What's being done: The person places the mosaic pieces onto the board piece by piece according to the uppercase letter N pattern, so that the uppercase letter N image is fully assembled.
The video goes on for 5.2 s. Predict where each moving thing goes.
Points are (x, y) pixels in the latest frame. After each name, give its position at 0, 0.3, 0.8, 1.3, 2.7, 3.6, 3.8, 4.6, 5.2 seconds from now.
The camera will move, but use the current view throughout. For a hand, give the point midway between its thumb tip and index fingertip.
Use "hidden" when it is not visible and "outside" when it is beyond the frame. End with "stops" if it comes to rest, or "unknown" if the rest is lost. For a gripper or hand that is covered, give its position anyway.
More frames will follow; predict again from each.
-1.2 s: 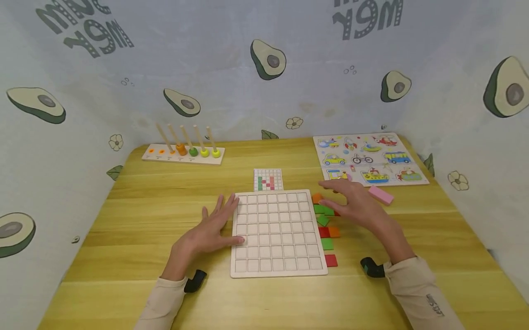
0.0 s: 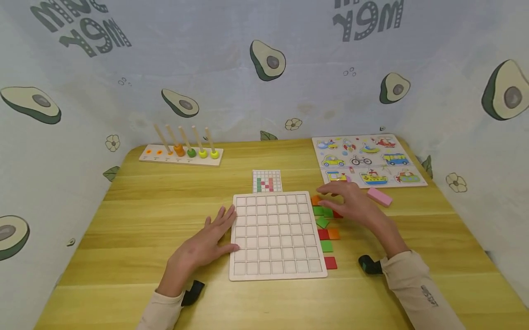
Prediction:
orange square tile: (316, 200) (316, 200) (317, 200) (317, 202) (314, 200) (293, 211) (289, 214) (285, 219) (285, 218)
right hand: (329, 199) (327, 201) (327, 203) (328, 205) (327, 200) (305, 209) (301, 212) (296, 217) (296, 217)

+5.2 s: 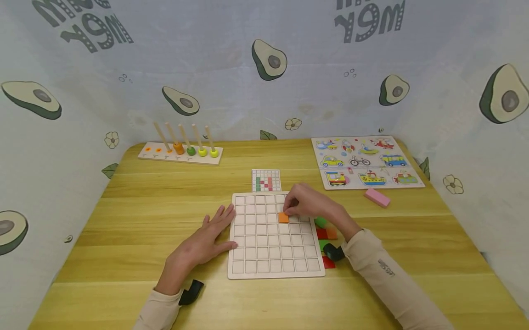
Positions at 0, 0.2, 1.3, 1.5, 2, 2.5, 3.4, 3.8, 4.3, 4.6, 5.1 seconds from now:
orange square tile: hidden hidden hidden hidden (317, 200) (316, 200) (322, 202) (323, 204) (317, 203) (306, 203) (288, 216)
right hand: (294, 216) (294, 216) (301, 209) (312, 208) (330, 199) (326, 200) (330, 203) (331, 202) (326, 198) (316, 200) (296, 212)

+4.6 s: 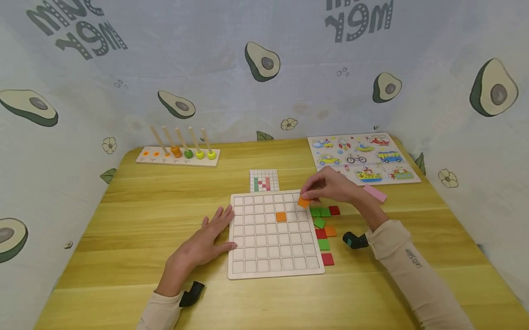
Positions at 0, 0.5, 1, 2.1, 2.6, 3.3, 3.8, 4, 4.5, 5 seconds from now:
orange square tile: (303, 202) (286, 215) (283, 224) stops
right hand: (313, 198) (294, 211) (289, 221) (291, 226) (290, 224) (312, 215) (334, 221) (339, 225) (342, 230) (342, 232)

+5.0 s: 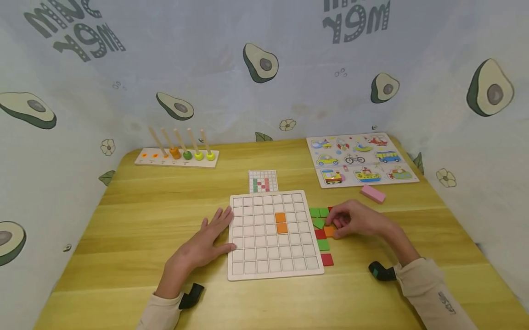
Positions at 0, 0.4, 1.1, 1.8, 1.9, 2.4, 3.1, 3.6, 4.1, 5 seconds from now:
orange square tile: (330, 232) (330, 231) (331, 233) (330, 231) (329, 230) (312, 223) (287, 227) (283, 235) stops
right hand: (341, 233) (341, 233) (343, 233) (343, 230) (341, 229) (324, 221) (297, 225) (292, 233) (293, 237) (293, 238)

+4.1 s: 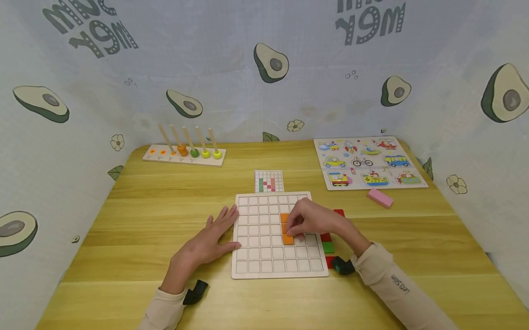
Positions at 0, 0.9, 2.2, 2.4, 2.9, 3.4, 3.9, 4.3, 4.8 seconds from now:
red square tile: (329, 262) (329, 262) (329, 262) (329, 262) (329, 262) (331, 263) (332, 264) (333, 262) (324, 249)
right hand: (298, 238) (298, 240) (338, 249) (344, 253) (345, 261) (344, 266) (345, 268) (345, 264) (336, 250)

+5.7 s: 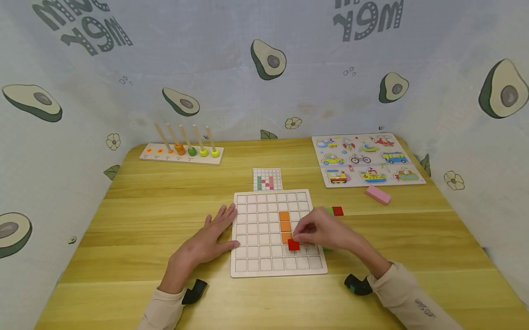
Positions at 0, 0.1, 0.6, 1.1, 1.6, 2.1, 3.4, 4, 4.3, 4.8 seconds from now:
right hand: (304, 243) (303, 244) (299, 247) (297, 251) (302, 252) (323, 239) (349, 213) (349, 214) (350, 213) (350, 210)

